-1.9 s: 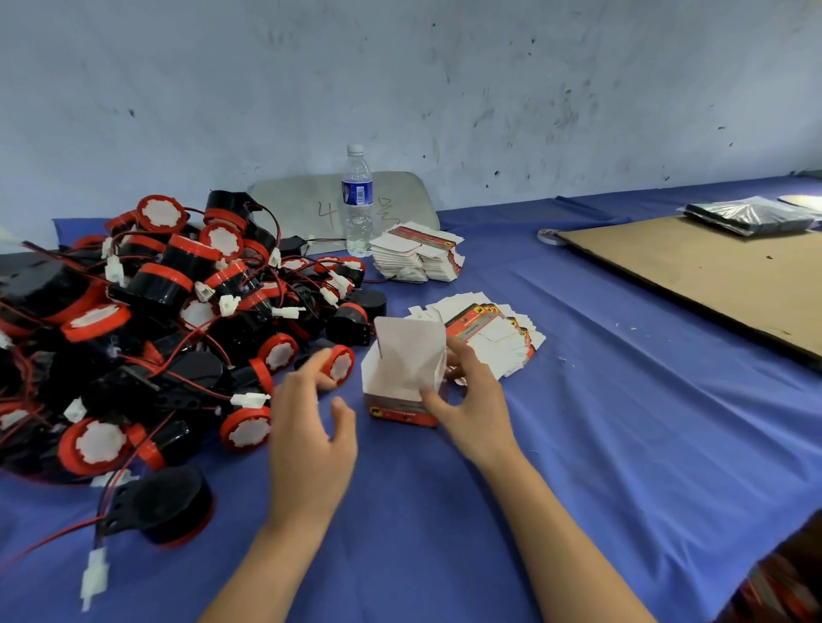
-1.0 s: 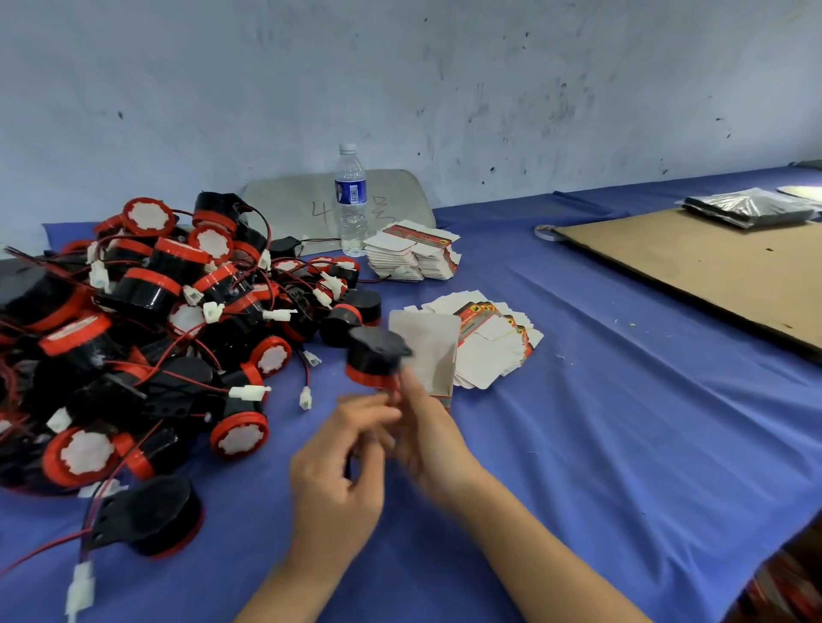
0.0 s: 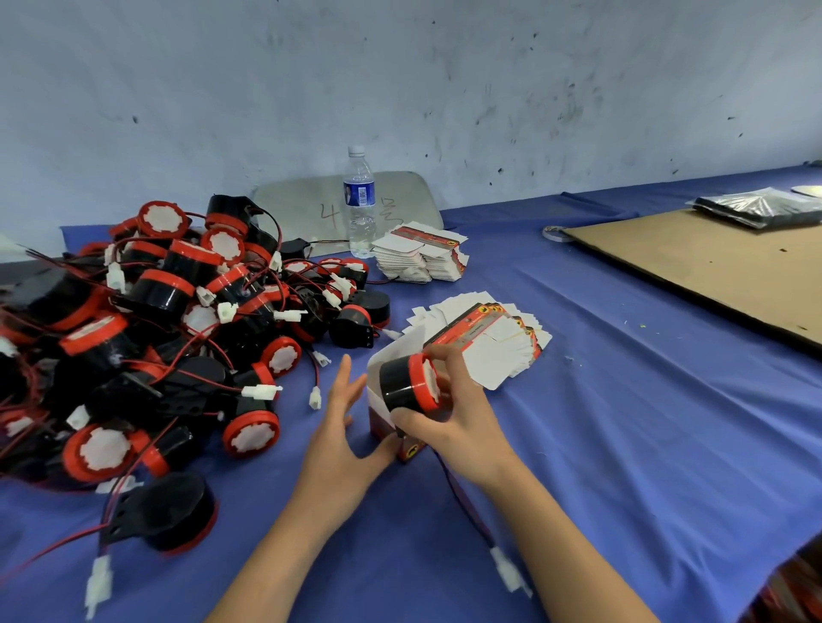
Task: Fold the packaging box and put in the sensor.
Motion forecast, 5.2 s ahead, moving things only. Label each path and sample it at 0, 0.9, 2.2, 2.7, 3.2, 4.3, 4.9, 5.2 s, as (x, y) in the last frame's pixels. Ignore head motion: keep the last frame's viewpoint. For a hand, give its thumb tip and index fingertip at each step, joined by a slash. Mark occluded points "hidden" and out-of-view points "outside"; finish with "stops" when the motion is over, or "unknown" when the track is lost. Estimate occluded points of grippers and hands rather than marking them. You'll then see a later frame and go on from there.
red and white packaging box: (393, 414) (392, 405) (402, 393) (374, 382) (378, 385) (385, 392) stops
black and red wired sensor: (408, 384) (396, 392) (395, 403) (365, 394) (368, 394) (376, 406) (379, 406) (384, 404)
left hand: (408, 435)/(355, 357) (414, 436)/(351, 355) (406, 455)/(409, 384) (389, 446)/(377, 379) (371, 440)/(384, 403) (419, 430)/(422, 427) (412, 420)/(417, 407) (412, 420)/(420, 423)
right hand: (392, 415)/(413, 356) (436, 390)/(400, 352) (491, 352)/(487, 368) (446, 403)/(432, 391) (423, 377)/(423, 384) (418, 415)/(413, 417) (390, 400)/(404, 400) (407, 387)/(415, 387)

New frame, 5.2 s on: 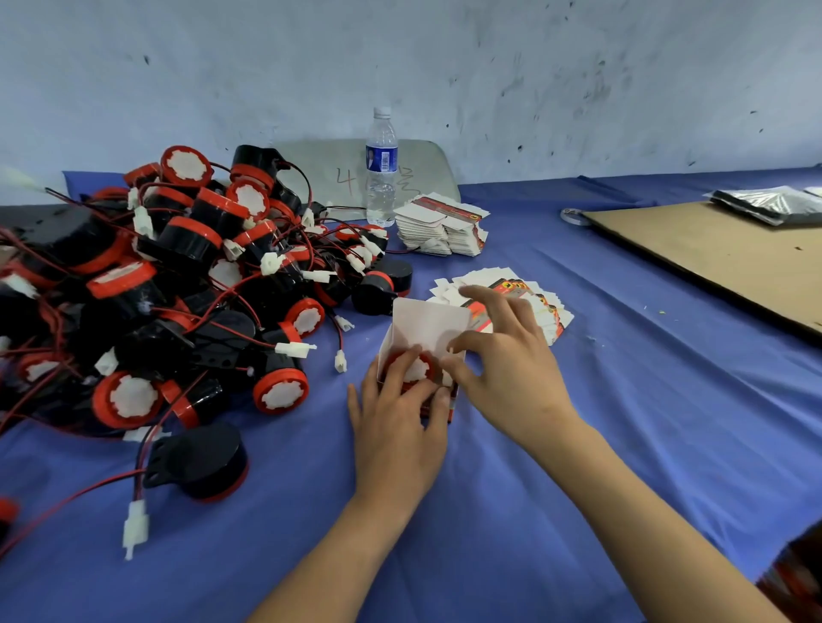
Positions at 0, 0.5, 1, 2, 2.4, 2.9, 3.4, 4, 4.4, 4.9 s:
red and white packaging box: (421, 360) (431, 360) (441, 368) (443, 371) (437, 366) (440, 378) (445, 389) (435, 388) (429, 400) (428, 399)
black and red wired sensor: (415, 370) (419, 368) (441, 382) (437, 379) (430, 381) hidden hidden hidden hidden hidden
left hand: (443, 387)/(449, 391) (443, 405)/(448, 377) (433, 403)/(444, 354) (453, 421)/(464, 392) (460, 414)/(462, 398) (445, 382)/(463, 377) (438, 388)/(456, 369) (440, 390)/(425, 367) (438, 410)/(414, 352) (395, 389)/(402, 354)
right hand: (442, 354)/(447, 355) (463, 365)/(456, 379) (461, 374)/(506, 293) (468, 356)/(448, 327) (466, 370)/(456, 347) (449, 375)/(446, 347) (455, 371)/(440, 341) (438, 356)/(419, 329) (426, 392)/(414, 363) (416, 403)/(407, 370)

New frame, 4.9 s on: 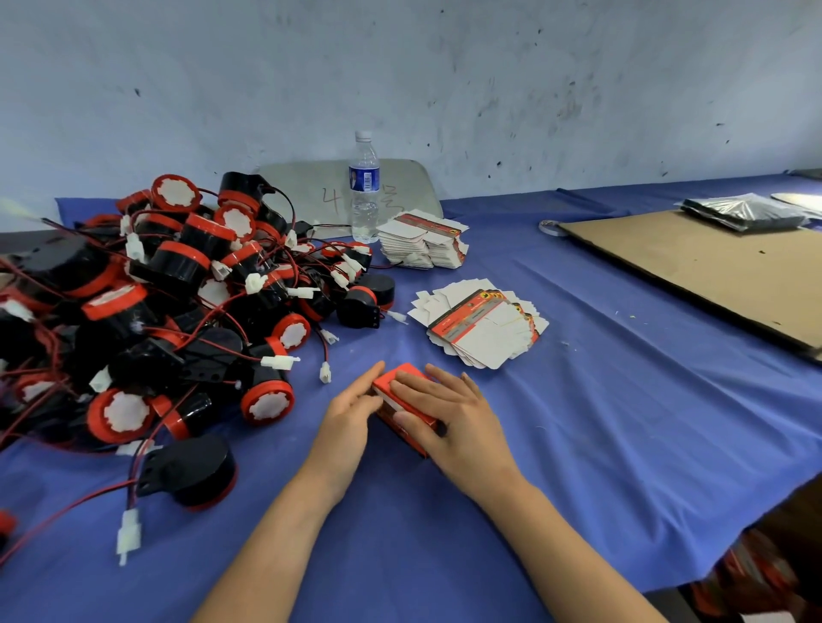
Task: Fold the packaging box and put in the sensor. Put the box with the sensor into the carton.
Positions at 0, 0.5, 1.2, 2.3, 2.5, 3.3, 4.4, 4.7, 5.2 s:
red and white packaging box: (407, 405) (406, 397) (454, 425) (763, 601) outside hidden hidden hidden hidden
red and white packaging box: (482, 328) (482, 328) (482, 328) (482, 328) (482, 328) (482, 317) (402, 354) (403, 355) (405, 374)
left hand: (377, 397)/(384, 364) (377, 381)/(376, 358) (455, 441)/(437, 396) (421, 377)/(429, 362) (408, 387)/(433, 369) (409, 389)/(428, 370) (425, 395)/(383, 332) (446, 400)/(405, 329) (416, 394)/(373, 328)
right hand: (395, 409)/(387, 378) (397, 424)/(393, 394) (482, 377)/(455, 397) unknown

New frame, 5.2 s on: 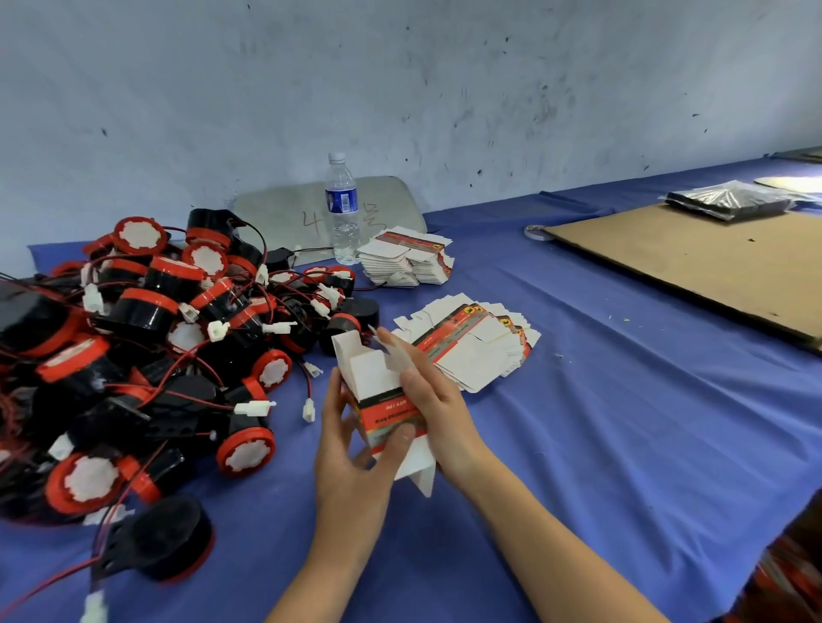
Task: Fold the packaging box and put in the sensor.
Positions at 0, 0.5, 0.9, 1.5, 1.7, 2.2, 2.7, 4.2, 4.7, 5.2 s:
red and white packaging box: (388, 411) (391, 417) (391, 420) (397, 429) (393, 428) (392, 429) (390, 429) (414, 428) (402, 366) (402, 366)
black and red wired sensor: (245, 448) (245, 448) (245, 448) (245, 448) (245, 448) (245, 448) (245, 448) (286, 428) (316, 403) (294, 412)
left hand: (403, 429)/(351, 363) (392, 427)/(353, 366) (384, 433)/(347, 360) (390, 414)/(401, 386) (384, 417)/(403, 404) (389, 415)/(398, 417) (383, 421)/(392, 404) (318, 424)/(298, 397) (312, 388)/(272, 350) (248, 410)/(284, 377)
right hand: (391, 362)/(379, 328) (388, 379)/(377, 394) (398, 408)/(378, 335) (414, 362)/(391, 373) (424, 358)/(399, 343) (425, 357)/(403, 333) (422, 363)/(406, 333) (430, 345)/(411, 379) (473, 335)/(465, 364) (339, 423)/(340, 373)

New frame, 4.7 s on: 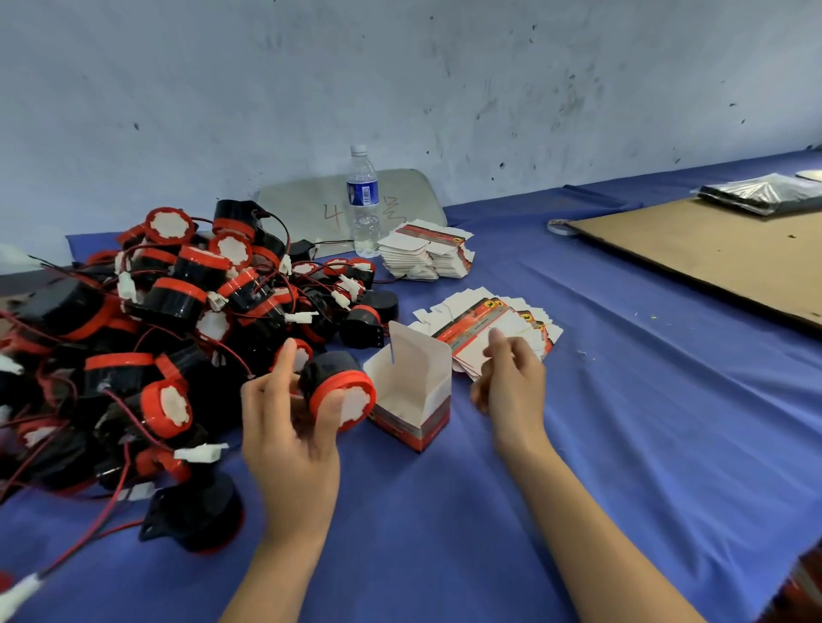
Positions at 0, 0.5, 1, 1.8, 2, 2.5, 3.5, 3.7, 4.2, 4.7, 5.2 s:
red and white packaging box: (411, 396) (411, 396) (411, 396) (409, 423) (396, 405) (390, 403) (395, 402) (396, 401) (391, 378) (389, 385) (388, 384)
black and red wired sensor: (338, 390) (315, 399) (352, 399) (406, 360) (387, 392) (387, 398) (401, 408) (404, 411) (400, 405) (387, 399) (383, 400)
left hand: (334, 376)/(295, 338) (271, 395)/(306, 365) (312, 386)/(339, 363) (446, 443)/(372, 347) (433, 435)/(337, 343) (405, 418)/(404, 393) (426, 435)/(409, 369) (431, 434)/(404, 372) (399, 444)/(401, 393) (429, 456)/(400, 382) (429, 457)/(393, 373)
right hand: (494, 328)/(486, 358) (360, 411)/(362, 362) (355, 422)/(378, 353) (410, 384)/(410, 356) (401, 409)/(399, 375) (421, 395)/(404, 393) (418, 386)/(400, 372) (425, 393)/(412, 381) (405, 403)/(396, 385) (409, 395)/(413, 387) (420, 398)/(406, 387)

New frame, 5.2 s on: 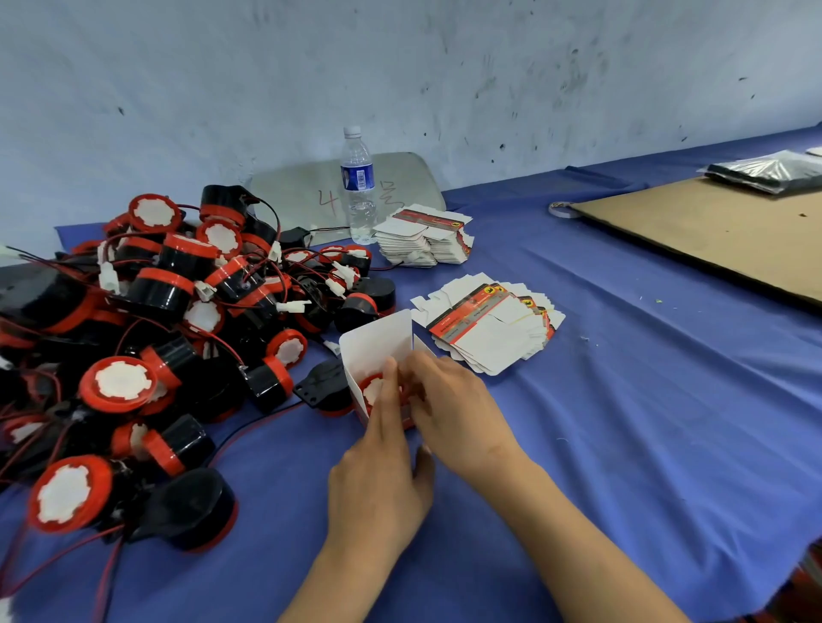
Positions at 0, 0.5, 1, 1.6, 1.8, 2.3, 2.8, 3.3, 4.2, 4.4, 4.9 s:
red and white packaging box: (383, 375) (387, 378) (383, 376) (386, 372) (385, 365) (377, 365) (381, 374) (403, 388) (423, 408) (422, 409) (416, 409)
left hand: (427, 448)/(388, 363) (421, 433)/(401, 368) (408, 446)/(400, 365) (406, 435)/(421, 378) (391, 413)/(407, 370) (393, 420)/(403, 373) (397, 421)/(411, 370) (424, 419)/(431, 382) (415, 417)/(429, 411) (410, 412)/(414, 409) (378, 405)/(390, 394)
right hand: (417, 388)/(402, 377) (430, 361)/(431, 342) (414, 370)/(410, 358) (428, 386)/(415, 373) (415, 384)/(412, 392) (411, 409)/(403, 398) (420, 372)/(415, 314) (436, 361)/(420, 345) (415, 381)/(394, 363) (417, 379)/(394, 362) (406, 409)/(394, 386)

